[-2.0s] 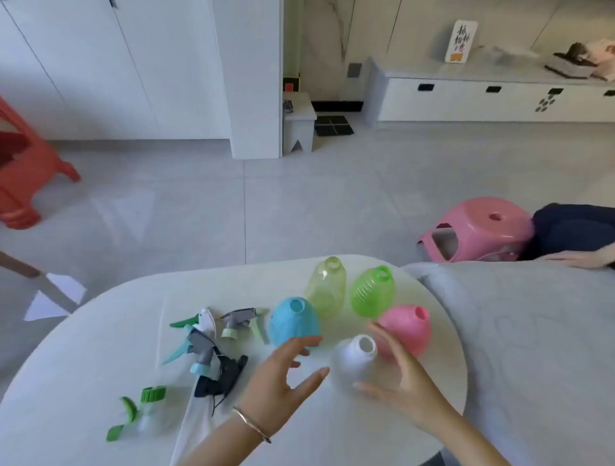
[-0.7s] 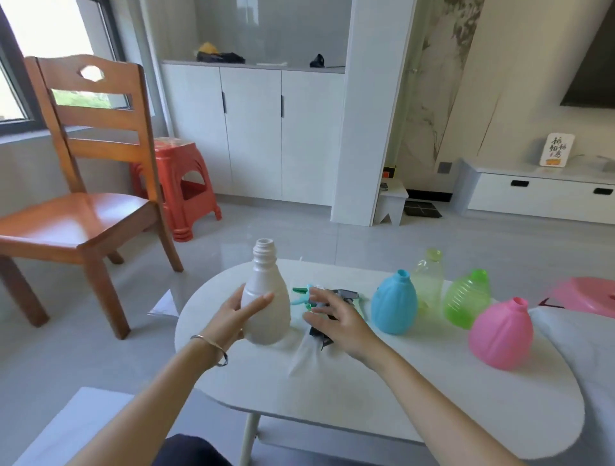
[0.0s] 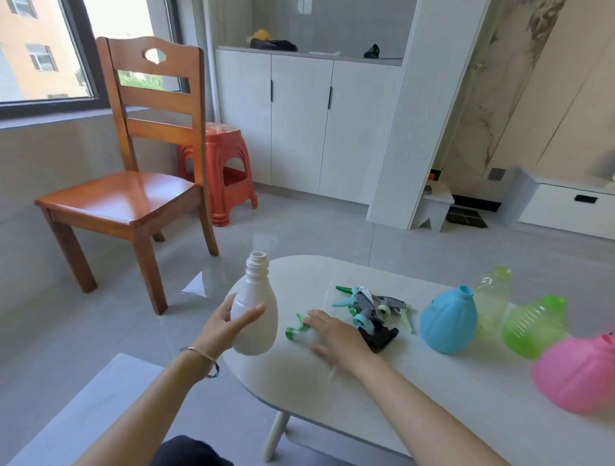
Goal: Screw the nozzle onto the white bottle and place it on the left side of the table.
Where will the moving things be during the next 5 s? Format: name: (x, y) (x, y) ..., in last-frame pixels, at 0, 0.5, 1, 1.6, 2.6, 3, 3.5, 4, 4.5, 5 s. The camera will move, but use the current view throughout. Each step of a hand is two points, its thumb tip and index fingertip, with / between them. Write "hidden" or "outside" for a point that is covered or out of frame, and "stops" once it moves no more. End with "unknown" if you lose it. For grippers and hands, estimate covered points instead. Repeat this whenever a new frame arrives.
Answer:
white bottle: (255, 310) (282, 287) (379, 293) (387, 302) (430, 301) (434, 289) (434, 291) (428, 293) (420, 290) (421, 284)
white and green spray nozzle: (302, 332) (388, 250) (565, 255) (549, 261) (554, 280) (562, 279) (553, 280) (547, 279) (528, 260) (516, 238)
left hand: (262, 308)/(260, 290) (292, 284)/(287, 271) (399, 300)/(375, 280) (406, 314)/(382, 288) (423, 281)/(408, 283) (431, 275)/(415, 282) (434, 288)/(409, 263) (424, 274)/(408, 271) (417, 288)/(402, 277) (419, 283)/(401, 275)
right hand: (312, 342)/(304, 317) (387, 260)/(388, 251) (525, 262)/(545, 253) (517, 273)/(528, 257) (520, 303)/(515, 283) (535, 293)/(518, 287) (526, 289)/(510, 285) (518, 287)/(503, 286) (495, 274)/(493, 267) (493, 245)/(486, 237)

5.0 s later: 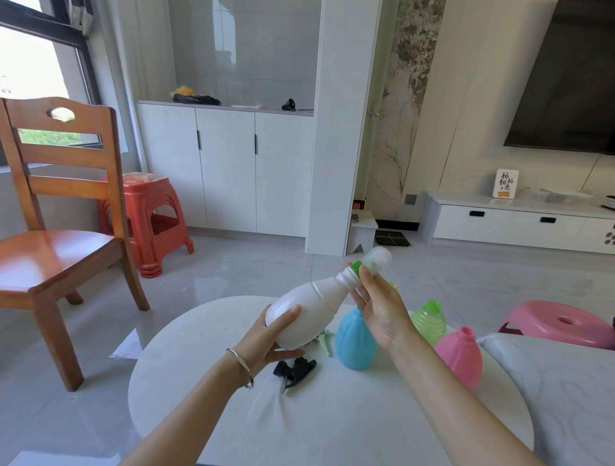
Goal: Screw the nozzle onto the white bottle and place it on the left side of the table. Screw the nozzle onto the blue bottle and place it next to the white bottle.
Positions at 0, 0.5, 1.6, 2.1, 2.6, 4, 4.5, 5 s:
white bottle: (307, 310) (251, 302) (184, 308) stops
white and green spray nozzle: (372, 261) (283, 243) (184, 262) stops
blue bottle: (356, 340) (356, 340) (356, 340) (356, 340) (356, 340) (237, 327) (222, 336) (230, 325)
grey and blue spray nozzle: hidden (284, 338) (284, 338) (284, 338) (284, 338) (284, 338) (283, 338) (333, 297)
left hand: (300, 311)/(298, 304) (258, 321)/(247, 299) (197, 320)/(179, 303) (191, 332)/(162, 309) (298, 344)/(277, 310) (253, 339)/(227, 306) (236, 347)/(215, 318) (244, 337)/(225, 307)
right hand: (359, 269)/(352, 263) (269, 254)/(269, 254) (182, 311)/(191, 293) (210, 300)/(219, 284) (325, 307)/(331, 283) (301, 336)/(308, 327) (274, 351)/(289, 349) (317, 304)/(335, 299)

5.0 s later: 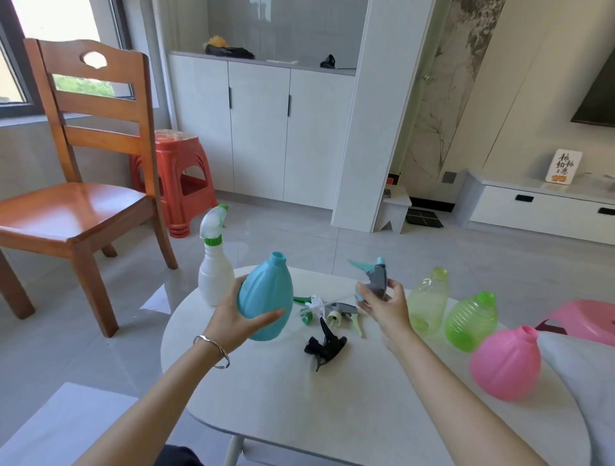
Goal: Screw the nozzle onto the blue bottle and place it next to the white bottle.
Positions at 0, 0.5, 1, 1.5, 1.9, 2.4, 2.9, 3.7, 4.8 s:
blue bottle: (266, 298) (309, 300) (336, 313) (340, 296) (333, 290) (343, 275) (332, 283) (280, 280) (252, 286)
grey and blue spray nozzle: (374, 278) (430, 239) (379, 260) (399, 245) (396, 240) (410, 238) (398, 236) (322, 222) (259, 241)
left hand: (282, 312)/(260, 277) (328, 322)/(303, 280) (351, 335)/(333, 286) (305, 264)/(333, 292) (305, 268)/(332, 304) (329, 272)/(322, 261) (325, 269)/(325, 272) (254, 261)/(290, 286) (227, 281)/(211, 257)
right hand: (357, 283)/(376, 279) (407, 245)/(427, 236) (365, 282)/(372, 262) (382, 266)/(388, 252) (378, 262)/(374, 251) (388, 249)/(390, 245) (376, 256)/(375, 247) (277, 285)/(288, 247) (238, 294)/(255, 260)

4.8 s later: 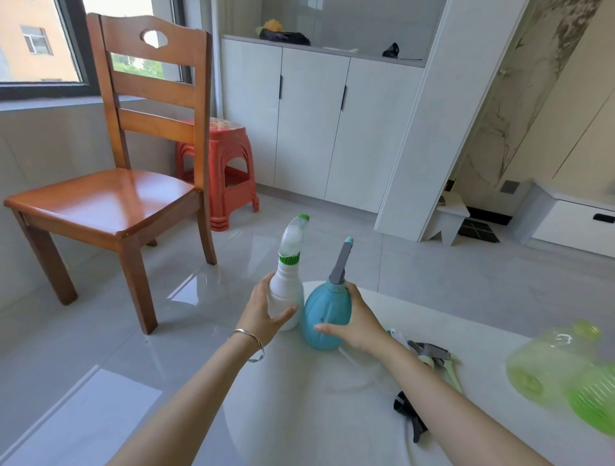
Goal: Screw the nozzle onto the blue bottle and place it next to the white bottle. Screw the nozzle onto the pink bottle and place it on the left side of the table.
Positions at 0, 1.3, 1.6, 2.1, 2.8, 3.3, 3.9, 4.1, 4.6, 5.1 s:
pink bottle: outside outside outside outside (581, 437) (403, 375) (437, 388) (457, 382) (458, 379) (453, 378)
black spray nozzle: (410, 413) (410, 413) (410, 413) (410, 413) (415, 408) (418, 405) (470, 379) (548, 357) (602, 363) (614, 359)
left hand: (297, 305)/(278, 272) (448, 369)/(403, 311) (601, 435)/(532, 354) outside (546, 464)/(490, 363) (389, 403)/(360, 329) (425, 413)/(380, 330) (437, 406)/(398, 324) (434, 404)/(394, 323) (433, 401)/(392, 320)
right hand: (314, 325)/(332, 283) (524, 382)/(537, 324) outside outside (531, 406)/(517, 369) (421, 406)/(428, 386) (465, 388)/(473, 385) (551, 352)/(538, 347) (602, 355)/(586, 364) (614, 351)/(596, 359)

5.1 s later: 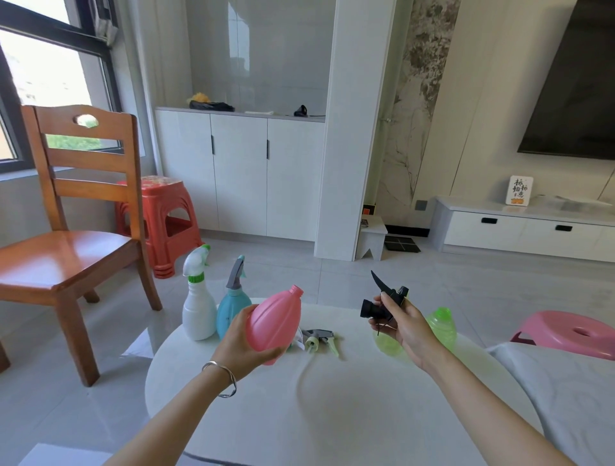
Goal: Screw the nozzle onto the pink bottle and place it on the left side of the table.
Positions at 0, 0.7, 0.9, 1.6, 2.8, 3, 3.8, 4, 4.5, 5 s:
pink bottle: (274, 323) (309, 334) (313, 332) (315, 318) (307, 312) (297, 309) (200, 331) (173, 345) (170, 352) (174, 351)
black spray nozzle: (384, 301) (358, 292) (360, 283) (368, 279) (364, 280) (354, 276) (237, 281) (198, 292) (175, 304) (178, 304)
left hand: (284, 350)/(262, 306) (306, 366)/(302, 308) (313, 342)/(303, 305) (301, 297)/(307, 311) (296, 303)/(291, 293) (288, 308)/(279, 288) (180, 330)/(183, 316) (182, 375)/(170, 322) (183, 373)/(161, 337) (185, 372)/(166, 333)
right hand: (380, 295)/(374, 302) (350, 304)/(350, 298) (346, 304)/(348, 293) (351, 295)/(351, 289) (346, 293)/(346, 288) (337, 290)/(337, 285) (192, 322)/(204, 298) (154, 340)/(170, 316) (155, 354)/(174, 324) (160, 353)/(180, 324)

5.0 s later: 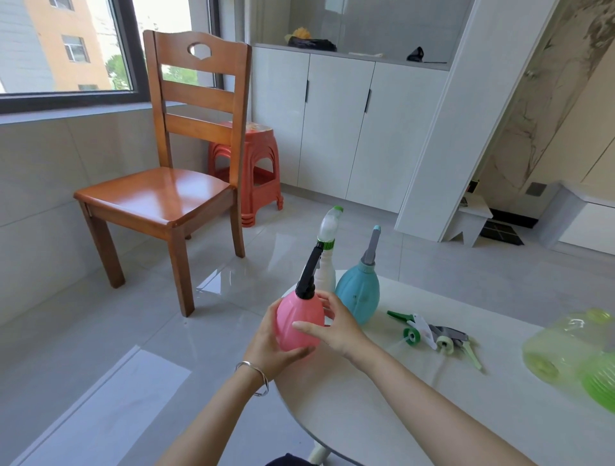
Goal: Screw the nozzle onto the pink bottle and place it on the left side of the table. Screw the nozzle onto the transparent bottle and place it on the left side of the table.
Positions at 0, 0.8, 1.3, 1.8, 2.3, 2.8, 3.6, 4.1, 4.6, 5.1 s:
transparent yellowish bottle: (564, 348) (564, 348) (564, 348) (565, 338) (516, 309) (425, 305) (434, 321) (449, 337) (450, 334) (516, 333)
grey and pale green spray nozzle: (453, 339) (453, 339) (453, 339) (453, 339) (453, 339) (448, 335) (509, 335) outside outside outside
left hand: (315, 349)/(290, 299) (405, 361)/(380, 314) (564, 378)/(517, 321) (583, 358)/(541, 314) (538, 320)/(507, 282) (445, 321)/(417, 284) (453, 341)/(430, 300) (480, 354)/(439, 311) (480, 349)/(438, 308) (557, 361)/(502, 300)
right hand: (292, 324)/(309, 293) (452, 336)/(453, 316) (596, 364)/(609, 345) (601, 352)/(593, 339) (567, 333)/(550, 323) (443, 327)/(453, 340) (493, 344)/(496, 336) outside outside (588, 304)/(593, 287)

